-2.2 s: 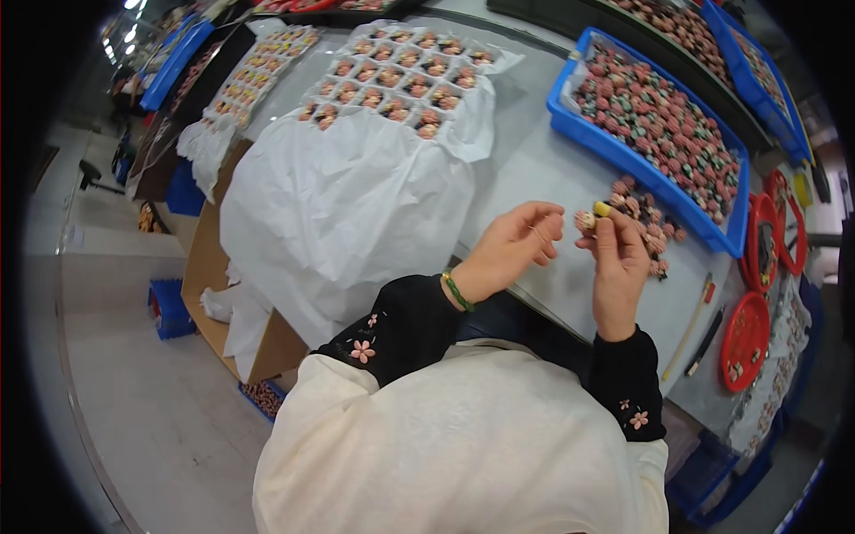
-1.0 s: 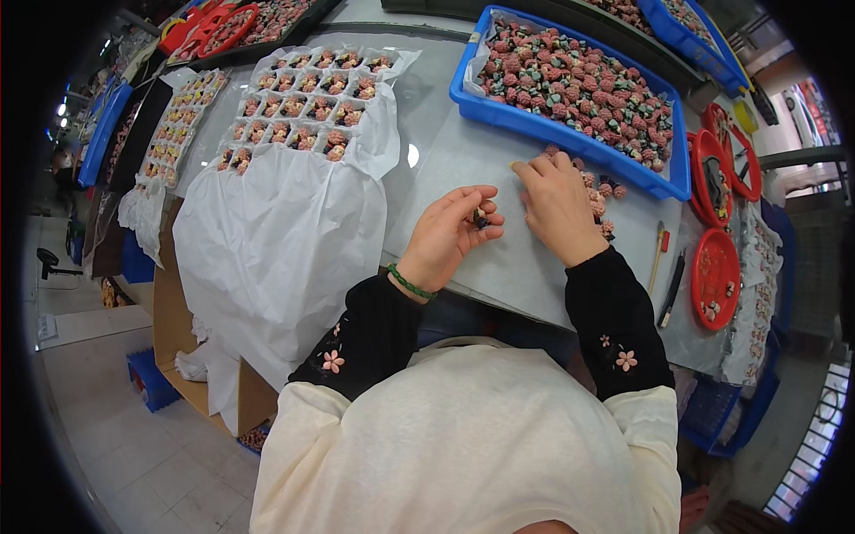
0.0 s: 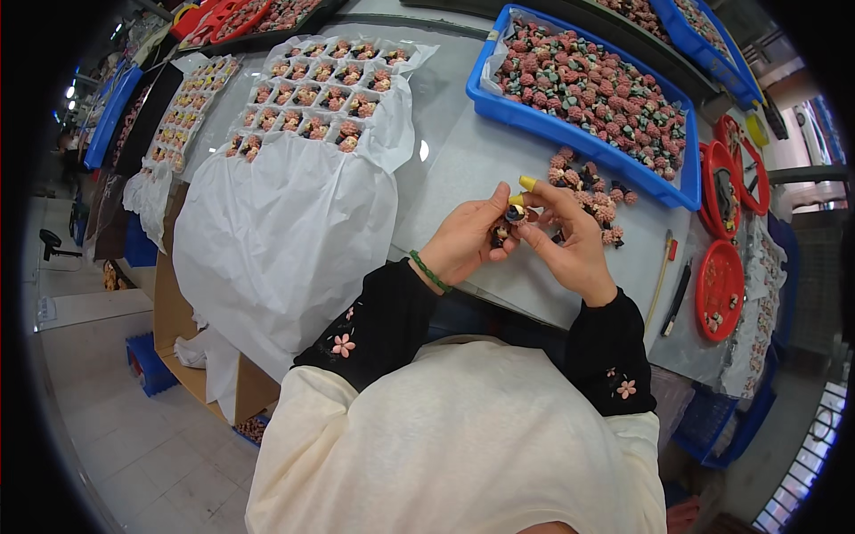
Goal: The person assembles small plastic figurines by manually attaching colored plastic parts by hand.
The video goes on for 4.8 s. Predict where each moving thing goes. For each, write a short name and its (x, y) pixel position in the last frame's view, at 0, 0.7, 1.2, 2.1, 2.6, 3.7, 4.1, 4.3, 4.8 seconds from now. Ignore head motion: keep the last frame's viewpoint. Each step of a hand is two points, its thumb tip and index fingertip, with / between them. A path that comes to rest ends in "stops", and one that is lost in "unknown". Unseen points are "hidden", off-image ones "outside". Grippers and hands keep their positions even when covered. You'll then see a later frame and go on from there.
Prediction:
small pink-headed figurine: (498, 236) (499, 216) hidden hidden hidden hidden hidden hidden hidden
small pink-headed figurine: (514, 212) (531, 219) (520, 228) hidden hidden hidden hidden hidden hidden
small pink-headed figurine: hidden hidden hidden hidden hidden (533, 247) (532, 234) (535, 236) (507, 228)
large white tissue paper sheet: (287, 240) (287, 240) (287, 240) (307, 244) (311, 247) (279, 249) stops
left hand: (504, 189)/(520, 215) (515, 216)/(523, 197) (527, 242)/(533, 206) (259, 151)/(256, 128) (284, 150)/(275, 130) (521, 236)/(530, 226) (520, 236)/(529, 218) (521, 235)/(530, 218) (504, 211)/(517, 204)
right hand: (527, 224)/(531, 180) (539, 234)/(559, 200) (532, 228)/(539, 197) (453, 479)/(395, 431) (532, 293)/(527, 264) (545, 225)/(537, 211) (537, 251)/(563, 221) (535, 254)/(562, 227) (560, 244)/(554, 223)

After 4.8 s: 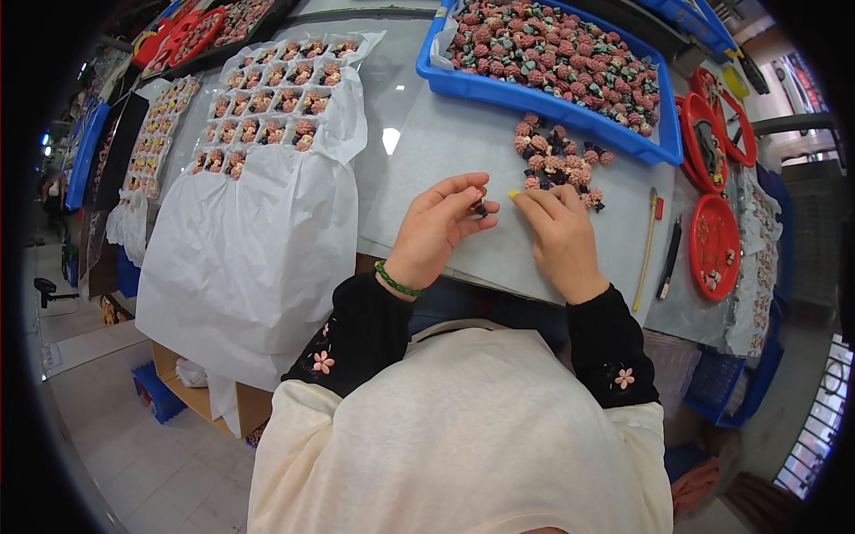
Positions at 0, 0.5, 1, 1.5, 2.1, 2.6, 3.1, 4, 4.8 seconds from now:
small pink-headed figurine: hidden (510, 209) (520, 217) (498, 224) (242, 170) hidden hidden hidden hidden
small pink-headed figurine: hidden hidden hidden hidden hidden hidden (528, 140) (509, 200) (476, 226)
large white tissue paper sheet: (251, 254) (251, 254) (251, 254) (251, 254) (275, 266) (277, 260) (253, 258) stops
left hand: (471, 187)/(485, 178) (501, 199)/(512, 197) (491, 201)/(502, 175) (507, 234)/(506, 192) (253, 171)/(245, 150) (287, 172)/(251, 146) (373, 197)/(358, 142) (497, 203)/(509, 181) (485, 192)/(503, 196)
right hand: (536, 214)/(526, 193) (514, 222)/(534, 184) (528, 219)/(544, 185) (513, 206)/(517, 191) (532, 208)/(517, 202) (522, 214)/(518, 204) (526, 152)/(538, 127) (518, 215)/(532, 193) (532, 213)/(536, 189)

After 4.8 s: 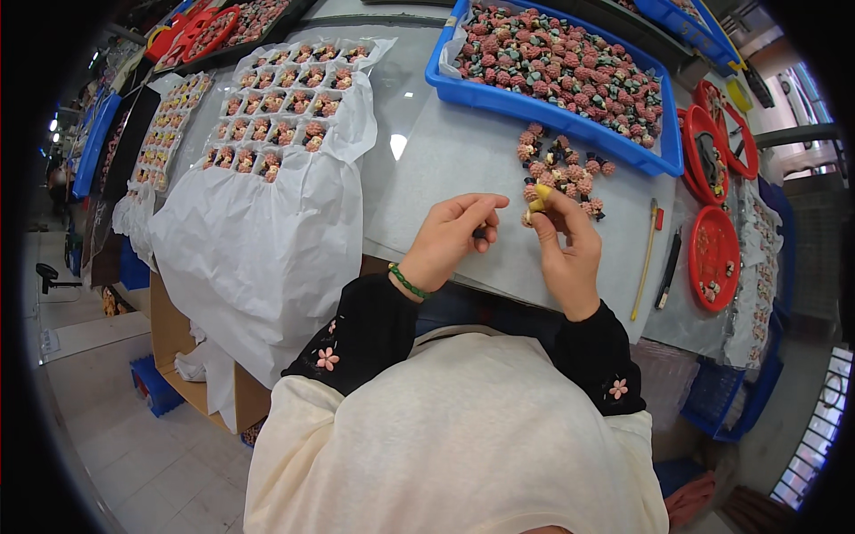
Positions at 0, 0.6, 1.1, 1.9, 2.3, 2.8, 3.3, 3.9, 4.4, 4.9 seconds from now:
small pink-headed figurine: (480, 231) (491, 212) (494, 204) (283, 172) hidden hidden hidden hidden hidden hidden
small pink-headed figurine: (532, 218) (513, 214) (515, 235) (287, 164) hidden hidden hidden hidden hidden hidden
small pink-headed figurine: hidden hidden hidden hidden hidden hidden (504, 210) (504, 209) (479, 213) (474, 207)
large white tissue paper sheet: (261, 254) (261, 254) (261, 254) (257, 274) (271, 260) (250, 256) stops
left hand: (489, 198)/(508, 202) (509, 221)/(519, 200) (499, 217)/(505, 188) (299, 177)/(289, 144) (327, 182)/(292, 145) (383, 193)/(364, 141) (484, 196)/(494, 188) (488, 211)/(500, 193) (476, 193)/(490, 185) (489, 191)/(498, 194)
right hand: (535, 219)/(540, 197) (526, 230)/(545, 197) (524, 228)/(536, 203) (540, 213)/(522, 207) (533, 218)/(521, 212) (526, 158)/(523, 134) (498, 216)/(502, 184) (508, 228)/(521, 203) (524, 161)/(519, 143) (510, 215)/(517, 191)

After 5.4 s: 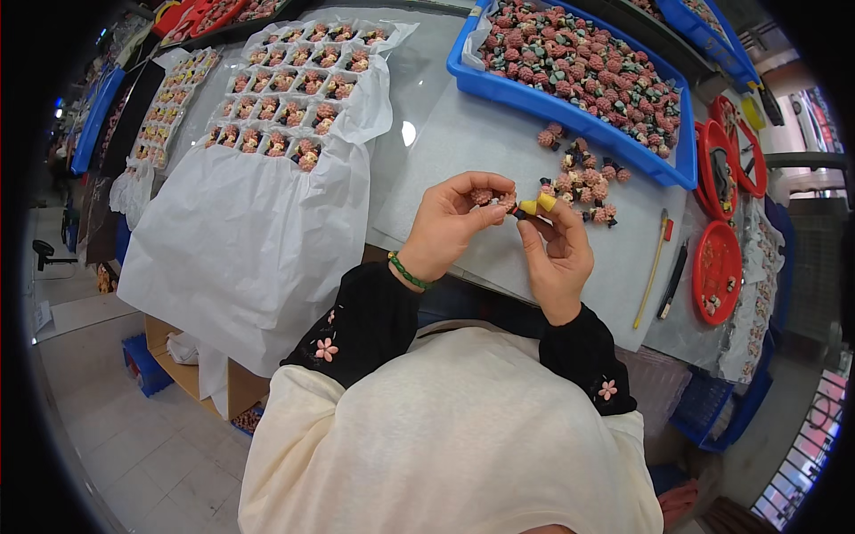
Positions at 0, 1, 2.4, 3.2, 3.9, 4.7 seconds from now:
small pink-headed figurine: (482, 198) (495, 196) (476, 233) hidden hidden hidden
small pink-headed figurine: (510, 204) (518, 204) (494, 226) hidden hidden hidden
large white tissue paper sheet: (250, 243) (250, 243) (250, 243) (289, 242) (278, 247) (269, 240)
left hand: (505, 208)/(511, 186) (510, 205)/(515, 180) (492, 243)/(504, 193) (206, 162)/(197, 144) (216, 161)/(193, 148) (531, 190)/(538, 177)
right hand: (524, 227)/(542, 197) (530, 225)/(547, 193) (560, 206)/(539, 201) (548, 212)/(529, 212) (533, 215)/(533, 194) (557, 190)/(554, 171)

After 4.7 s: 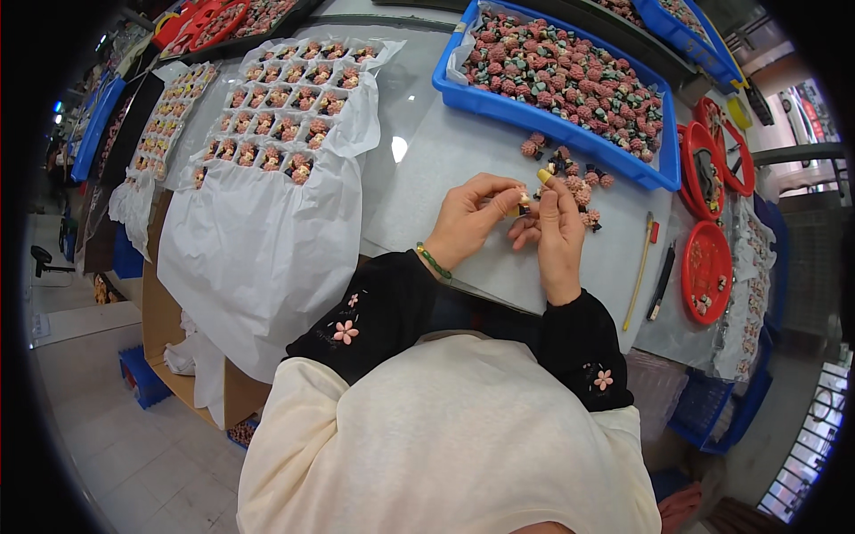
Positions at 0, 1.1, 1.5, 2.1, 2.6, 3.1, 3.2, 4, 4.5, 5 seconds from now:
small pink-headed figurine: (524, 203) (507, 198) (500, 191) (493, 195) (487, 198) (486, 197) (487, 197) (492, 193) hidden hidden
small pink-headed figurine: hidden hidden (548, 193) (514, 202) (516, 195) (514, 198) (514, 198) (517, 200) (511, 200) (320, 205)
left hand: (514, 198)/(522, 186) (498, 190)/(512, 177) (489, 176)/(507, 170) (506, 191)/(518, 192) (506, 198)/(516, 181) (503, 199)/(515, 181) (503, 201)/(515, 182) (504, 196)/(511, 171) (514, 214)/(520, 179) (330, 229)/(315, 164)
right hand: (539, 197)/(537, 180) (513, 219)/(544, 187) (544, 192)/(547, 173) (524, 206)/(537, 179) (517, 212)/(541, 182) (518, 213)/(547, 179) (518, 213)/(548, 178) (528, 208)/(541, 192) (524, 207)/(528, 199) (542, 206)/(530, 196)

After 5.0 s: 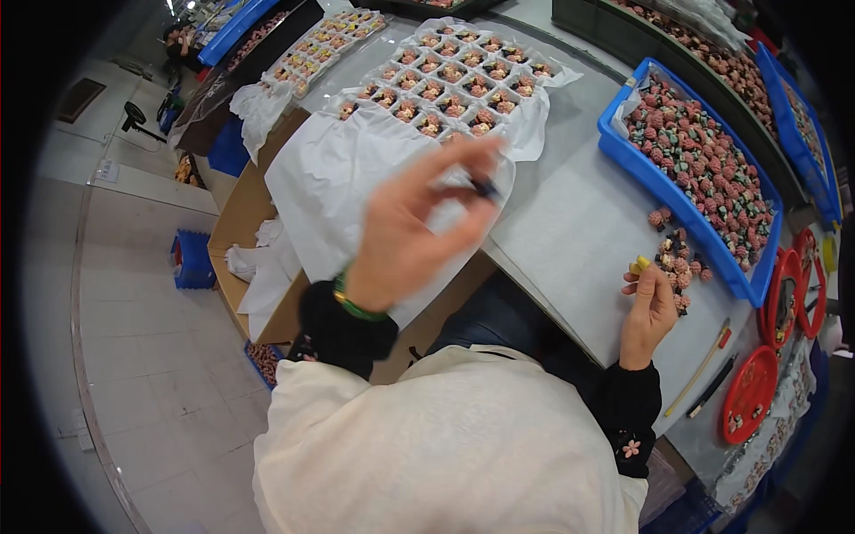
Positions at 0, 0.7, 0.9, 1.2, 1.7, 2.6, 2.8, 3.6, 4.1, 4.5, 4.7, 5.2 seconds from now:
small pink-headed figurine: hidden hidden hidden hidden (636, 281) (625, 257) (625, 257) (615, 254) (607, 252) (617, 248) (620, 256) (589, 289)
small pink-headed figurine: hidden hidden hidden hidden hidden hidden (653, 296) (631, 265) (627, 266) (627, 274) (625, 278) (603, 291)
large white tissue paper sheet: (367, 200) (381, 213) (378, 210) (391, 211) stops
left hand: (482, 213)/(494, 151) (369, 124)/(351, 102) (375, 124)/(355, 97) (475, 176)/(485, 135) (626, 266)/(630, 262) (620, 254)/(629, 241) (620, 255)/(629, 242) (623, 258)/(634, 258) (621, 271)/(636, 253) (619, 262)/(633, 235) (620, 270)/(630, 245) (601, 306)/(617, 270)
right hand: (648, 273)/(641, 260) (625, 274)/(621, 268) (605, 284)/(608, 277) (654, 283)/(658, 258) (623, 274)/(648, 255) (627, 280)/(655, 264) (641, 296)/(667, 282) (635, 274)/(643, 259) (628, 281)/(654, 259) (636, 280)/(658, 260) (633, 278)/(656, 259) (646, 280)/(644, 259)

